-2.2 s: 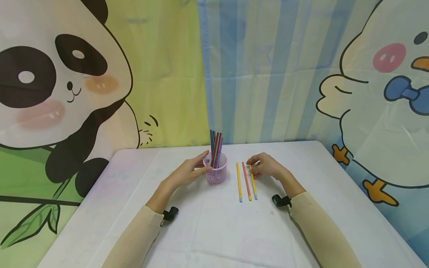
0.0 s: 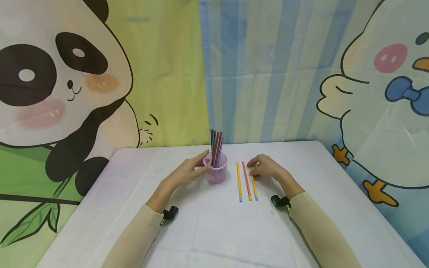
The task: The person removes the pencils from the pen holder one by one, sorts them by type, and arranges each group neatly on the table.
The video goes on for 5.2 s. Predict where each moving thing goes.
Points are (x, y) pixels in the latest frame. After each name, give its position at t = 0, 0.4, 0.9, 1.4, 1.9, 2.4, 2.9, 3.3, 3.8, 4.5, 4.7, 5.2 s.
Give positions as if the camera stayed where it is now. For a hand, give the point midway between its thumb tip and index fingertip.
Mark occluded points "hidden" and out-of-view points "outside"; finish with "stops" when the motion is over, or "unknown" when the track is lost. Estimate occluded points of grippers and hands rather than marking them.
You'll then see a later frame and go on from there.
right hand: (247, 171) (247, 162) (242, 148) (237, 143) (230, 144) (226, 145) (222, 146) (222, 146) (220, 147) stops

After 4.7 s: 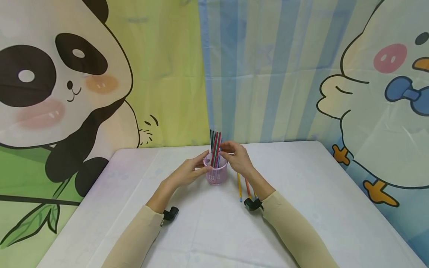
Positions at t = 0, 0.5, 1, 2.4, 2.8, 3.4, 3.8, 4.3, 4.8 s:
purple pencil with pink eraser: (219, 156) (220, 156) (223, 155) (233, 145) (237, 142) (243, 143) (248, 147) (254, 151) (255, 157)
right hand: (218, 150) (219, 149) (220, 149) (234, 135) (240, 132) (244, 132) (247, 136) (252, 140) (251, 146)

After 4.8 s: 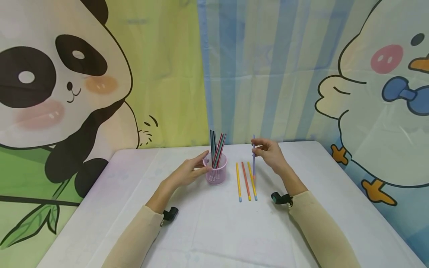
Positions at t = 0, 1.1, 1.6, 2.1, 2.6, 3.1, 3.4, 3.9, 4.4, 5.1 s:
purple pencil with pink eraser: (254, 157) (256, 169) (257, 172) (257, 174) (257, 178) (260, 180) stops
right hand: (250, 146) (251, 158) (252, 161) (252, 163) (251, 167) (252, 169) stops

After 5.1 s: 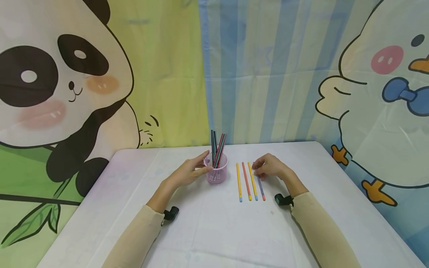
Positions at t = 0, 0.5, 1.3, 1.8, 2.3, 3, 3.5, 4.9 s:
black and silver striped pencil: (214, 152) (214, 152) (214, 152) (214, 152) (214, 152) (213, 153) (213, 153) (209, 143)
left hand: (209, 159) (209, 160) (209, 159) (202, 143) (210, 142) (214, 144) (214, 144) (208, 136)
right hand: (252, 171) (249, 161) (227, 157) (223, 162) stops

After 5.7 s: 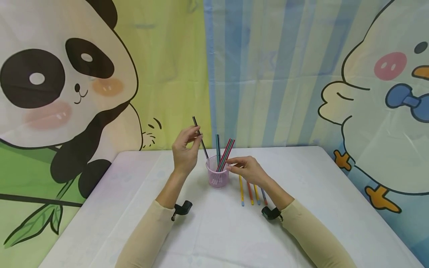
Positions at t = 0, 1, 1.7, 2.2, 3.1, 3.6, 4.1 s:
black and silver striped pencil: (202, 139) (193, 148) (194, 155) (195, 160) (195, 176) (193, 181) (192, 188)
left hand: (199, 131) (192, 139) (195, 146) (196, 150) (198, 165) (196, 171) (196, 178)

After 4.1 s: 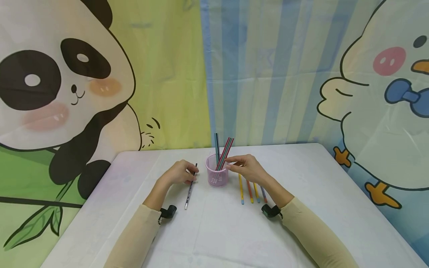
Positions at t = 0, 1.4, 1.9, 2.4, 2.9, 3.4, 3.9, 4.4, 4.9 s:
left hand: (195, 177) (196, 177) (196, 177) (197, 176) (196, 160) (200, 150) (212, 148) (228, 144) (232, 146)

